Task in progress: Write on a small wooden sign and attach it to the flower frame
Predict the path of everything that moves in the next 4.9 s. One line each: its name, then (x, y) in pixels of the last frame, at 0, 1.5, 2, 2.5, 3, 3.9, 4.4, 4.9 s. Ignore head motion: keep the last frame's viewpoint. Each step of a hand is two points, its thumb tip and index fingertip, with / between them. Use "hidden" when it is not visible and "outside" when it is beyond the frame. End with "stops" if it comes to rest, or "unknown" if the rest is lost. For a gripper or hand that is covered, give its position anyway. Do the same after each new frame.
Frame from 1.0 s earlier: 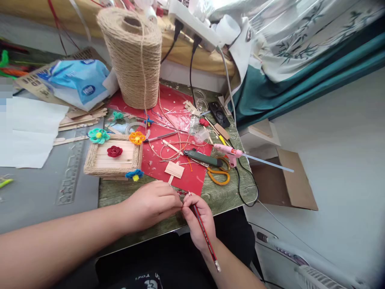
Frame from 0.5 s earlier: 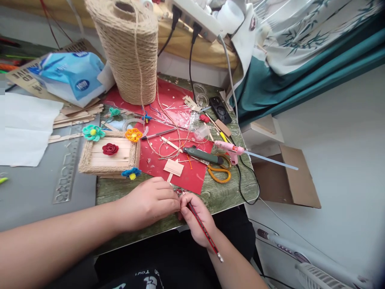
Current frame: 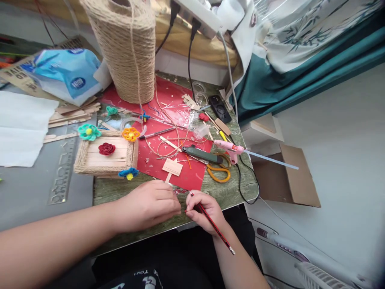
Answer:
red and black pencil: (212, 224) (209, 223) (209, 221) (208, 219) (205, 219) (190, 230) (217, 209) (220, 208)
left hand: (176, 214)/(182, 213) (180, 214)/(187, 210) (180, 210)/(181, 209) (178, 210)/(181, 210) (176, 210)/(177, 207) (175, 216)/(175, 212) (172, 230)/(171, 228) (172, 222)/(172, 225)
right hand: (186, 214)/(188, 214) (180, 212)/(193, 211) (182, 211)/(189, 209) (181, 213)/(186, 208) (178, 211)/(184, 205) (176, 212)/(180, 227) (200, 191)/(209, 197) (205, 183)/(212, 185)

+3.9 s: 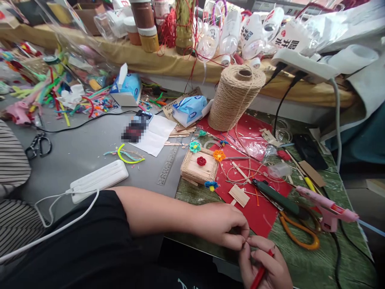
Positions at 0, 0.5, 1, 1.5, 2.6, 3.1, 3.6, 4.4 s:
red and black pencil: (260, 274) (308, 274) (307, 276) (296, 264) (299, 236) (270, 218) (275, 226) (308, 243)
left hand: (244, 246)/(242, 241) (239, 258)/(238, 255) (239, 250)/(241, 253) (246, 248)/(251, 257) (248, 232)/(257, 225) (248, 221)/(246, 219) (249, 223)/(244, 223) (242, 254)/(255, 254)
right hand: (243, 242)/(249, 261) (279, 235)/(294, 251) (283, 230)/(295, 238) (278, 226)/(285, 231) (312, 241)/(336, 237) (283, 215)/(289, 213) (279, 222)/(283, 217) (297, 230)/(280, 227)

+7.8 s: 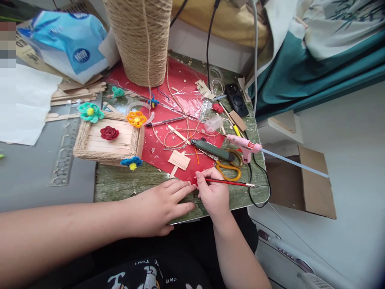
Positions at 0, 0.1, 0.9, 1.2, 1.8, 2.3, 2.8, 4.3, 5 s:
red and black pencil: (224, 181) (227, 181) (223, 181) (224, 182) (225, 183) (224, 182) (224, 182) (228, 190) (230, 191)
right hand: (198, 173)/(200, 179) (199, 173)/(202, 179) (198, 173)/(200, 180) (199, 172)/(201, 180) (199, 173)/(200, 182) (198, 173)/(200, 180) (198, 173)/(199, 180) (206, 176)/(204, 180) (207, 176)/(205, 181)

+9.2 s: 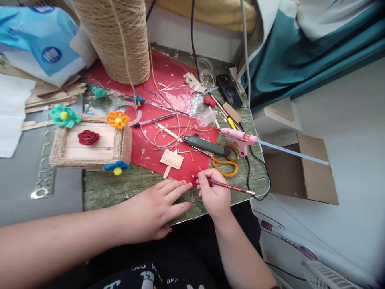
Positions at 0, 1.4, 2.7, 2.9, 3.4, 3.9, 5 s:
right hand: (200, 174)/(199, 178) (204, 172)/(202, 178) (204, 173)/(203, 179) (202, 173)/(201, 178) (202, 173)/(202, 180) (214, 173)/(213, 167) (216, 175)/(213, 168)

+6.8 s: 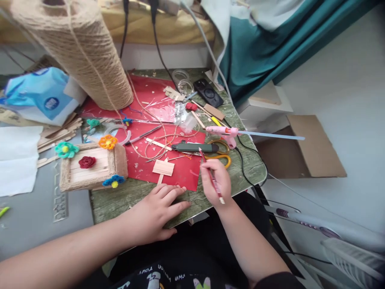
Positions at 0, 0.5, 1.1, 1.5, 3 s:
red and black pencil: (212, 177) (186, 170) stops
left hand: (175, 227)/(191, 204) (179, 222)/(194, 203) (178, 227)/(195, 208) (174, 241)/(192, 221) (191, 231)/(194, 226)
right hand: (206, 171)/(203, 166) (243, 224)/(237, 215) (254, 278)/(246, 268) outside/(207, 288) unknown

